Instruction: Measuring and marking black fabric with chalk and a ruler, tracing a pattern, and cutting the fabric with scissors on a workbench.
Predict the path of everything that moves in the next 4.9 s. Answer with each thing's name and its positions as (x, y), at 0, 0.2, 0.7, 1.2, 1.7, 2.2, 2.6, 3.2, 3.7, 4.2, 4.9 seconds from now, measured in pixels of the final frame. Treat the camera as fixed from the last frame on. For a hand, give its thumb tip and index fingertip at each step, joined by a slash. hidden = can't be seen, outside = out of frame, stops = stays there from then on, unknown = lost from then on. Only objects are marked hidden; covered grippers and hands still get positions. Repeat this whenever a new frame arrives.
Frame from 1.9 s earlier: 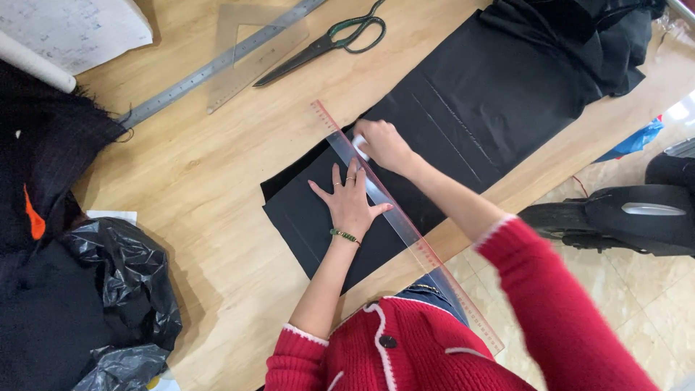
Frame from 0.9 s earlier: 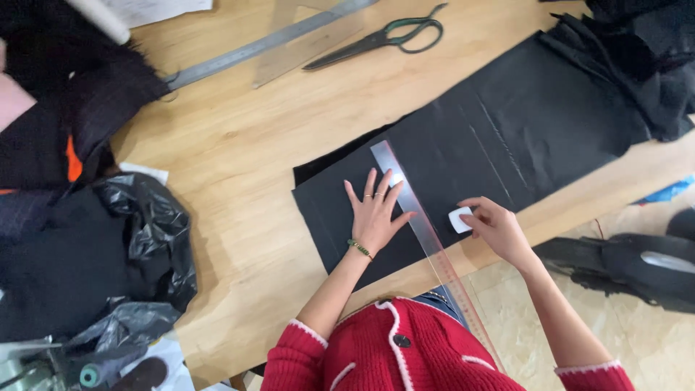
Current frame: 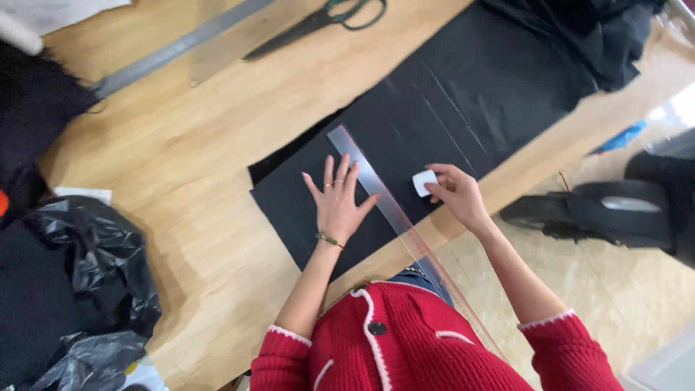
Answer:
clear plastic ruler with red edge: (415, 245) (418, 247) (418, 247) (418, 248) (416, 244) (411, 241) (411, 237) (413, 214) (160, 255) (246, 286) (313, 333)
white tailor's chalk: (425, 182) (425, 183) (426, 185) (420, 183) (358, 132) (403, 194) (442, 248) (433, 242) (362, 269) (360, 253) (356, 255)
left hand: (378, 195)/(358, 164) (381, 195)/(359, 167) (381, 197)/(361, 170) (380, 196)/(362, 174) (380, 194)/(361, 170) (379, 195)/(359, 163) (380, 193)/(355, 162) (341, 171)/(309, 139) (245, 260)/(266, 243) (257, 321)/(257, 311) (302, 296)/(293, 284)
right hand: (427, 186)/(428, 167) (426, 187)/(426, 174) (426, 189)/(427, 181) (420, 186)/(422, 179) (356, 132)/(361, 131) (360, 120)/(368, 125) (447, 247)/(445, 241) (437, 241)/(432, 243) (362, 264)/(361, 269) (361, 250)/(361, 254) (358, 254)/(361, 252)

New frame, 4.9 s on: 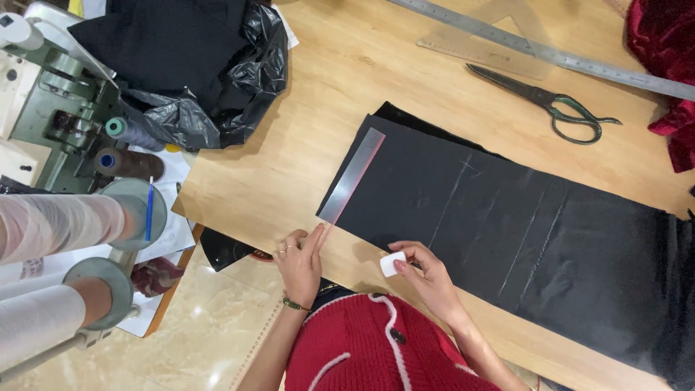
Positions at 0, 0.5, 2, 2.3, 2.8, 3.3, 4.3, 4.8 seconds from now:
clear plastic ruler with red edge: (295, 272) (295, 274) (304, 265) (303, 261) (303, 257) (306, 257) (309, 247) (310, 248)
white tailor's chalk: (392, 263) (391, 263) (409, 150) (444, 231) (580, 273) (632, 314) (496, 250) (444, 241)
left hand: (316, 242)/(322, 228) (313, 245)/(320, 229) (363, 157)/(374, 139) (353, 187)/(346, 167) (337, 223)/(319, 210) (331, 233)/(313, 220) (329, 229)/(317, 216) (329, 229)/(317, 215)
right hand: (395, 264)/(395, 265) (394, 263)/(393, 265) (413, 152)/(415, 151) (450, 233)/(453, 231) (592, 279)/(595, 275) (644, 319)/(633, 324) (510, 255)/(514, 238) (457, 243)/(456, 223)

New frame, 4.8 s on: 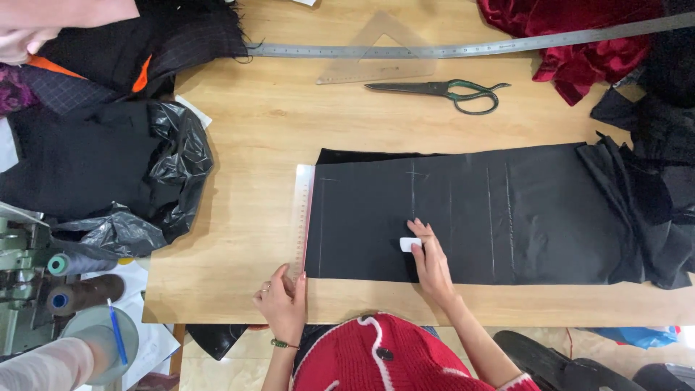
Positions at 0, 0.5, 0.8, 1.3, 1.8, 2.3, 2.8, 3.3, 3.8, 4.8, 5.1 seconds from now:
clear plastic ruler with red edge: (293, 302) (291, 300) (291, 301) (291, 301) (293, 300) (265, 241) (262, 227) stops
white tailor's chalk: (410, 244) (398, 241) (397, 242) (396, 242) (397, 241) (387, 238) (389, 236) (389, 236) (389, 236) (387, 238) (383, 241)
left hand: (303, 277)/(287, 268) (303, 277)/(286, 268) (302, 278)/(286, 269) (302, 278)/(286, 269) (303, 276)/(287, 267) (282, 202)/(265, 192) (326, 172)/(313, 161) (324, 165)/(309, 154) (328, 167)/(325, 167) (275, 219)/(251, 221) (275, 221)/(249, 223)
right hand: (417, 244)/(410, 226) (404, 241)/(397, 231) (404, 242)/(399, 243) (404, 243)/(399, 240) (404, 240)/(397, 234) (383, 219)/(388, 204) (319, 159)/(324, 153) (326, 155)/(333, 156) (326, 140)/(328, 137) (384, 248)/(395, 232) (382, 250)/(384, 235)

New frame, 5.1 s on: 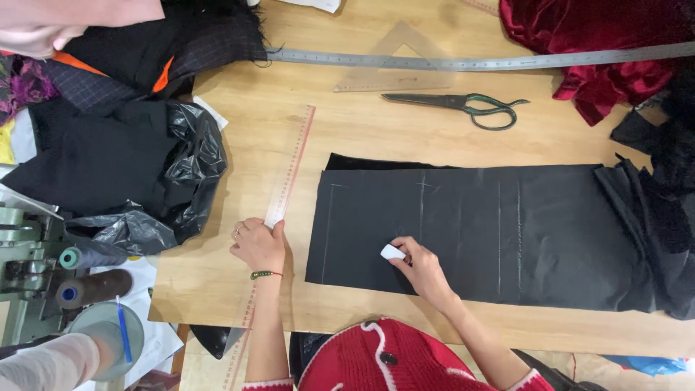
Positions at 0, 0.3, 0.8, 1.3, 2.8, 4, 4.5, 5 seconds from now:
clear plastic ruler with red edge: (270, 235) (267, 236) (281, 297) (302, 327) (298, 342) (302, 330) (250, 286) (208, 246)
white tailor's chalk: (392, 253) (381, 275) (360, 280) (366, 272) (352, 197) (321, 184) (377, 236) (362, 255)
left hand: (284, 226)/(258, 226) (278, 229)/(257, 228) (285, 282)/(279, 260) (307, 323)/(304, 301) (313, 327)/(305, 306) (315, 327)/(304, 303) (248, 289)/(232, 273) (198, 247)/(216, 245)
right hand: (390, 262)/(394, 247) (375, 276)/(383, 275) (357, 283)/(362, 282) (365, 274)/(360, 268) (353, 201)/(351, 199) (315, 185)/(323, 189) (380, 234)/(380, 233) (360, 258)/(365, 252)

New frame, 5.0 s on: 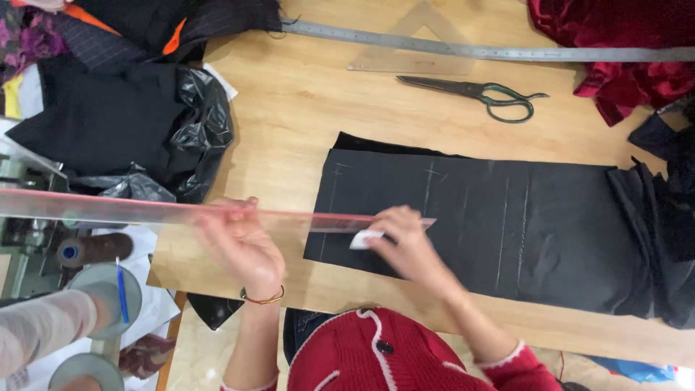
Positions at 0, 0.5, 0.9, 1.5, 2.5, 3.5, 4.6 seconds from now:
clear plastic ruler with red edge: (212, 215) (321, 189) (322, 184) (324, 180) (333, 185) (486, 351) (501, 343)
white tailor's chalk: (365, 239) (444, 151) (435, 157) (429, 166) (310, 208) (475, 348) (494, 341)
left hand: (201, 214)/(220, 215) (266, 186)/(261, 192) (271, 184)/(264, 187) (269, 176)/(263, 174) (270, 180)/(266, 181) (491, 263)/(506, 238) (499, 260)/(511, 233)
right hand: (363, 241)/(369, 236) (446, 153)/(447, 150) (442, 160)/(440, 158) (435, 166)/(439, 169) (313, 210)/(316, 210) (473, 353)/(471, 355) (493, 346)/(489, 346)

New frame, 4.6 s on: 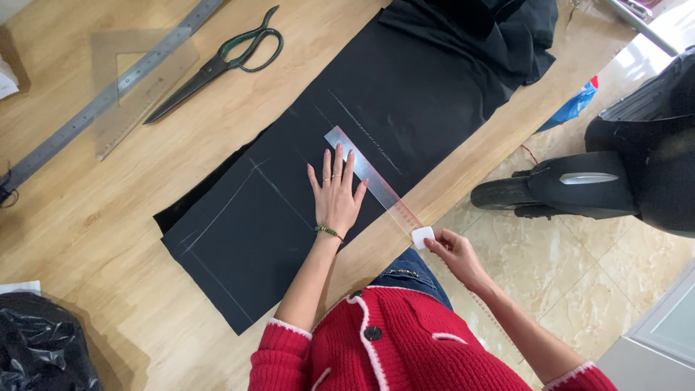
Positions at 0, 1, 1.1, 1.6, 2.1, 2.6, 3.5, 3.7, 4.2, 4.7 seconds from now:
clear plastic ruler with red edge: (425, 236) (408, 227) (407, 227) (426, 240) (465, 268) (468, 272) (470, 266) (468, 264) (438, 233) (426, 199)
white tailor's chalk: (422, 237) (322, 130) (319, 134) (410, 157) (433, 234) (439, 233) (384, 160) (382, 166) (428, 144) (420, 151)
left hand: (366, 180)/(354, 151) (371, 183)/(348, 152) (370, 183)/(348, 152) (389, 194)/(371, 163) (407, 213)/(404, 182) (407, 213)/(400, 186) (411, 221)/(399, 191) (410, 220)/(399, 189) (372, 181)/(347, 155) (367, 161)/(323, 132)
right hand: (424, 242)/(424, 243) (322, 127)/(327, 127) (321, 131)/(324, 130) (413, 159)/(417, 157) (438, 234)/(438, 240) (442, 235)/(443, 239) (387, 157)/(397, 160) (380, 164)/(389, 164) (432, 144)/(438, 144) (423, 153)/(426, 151)

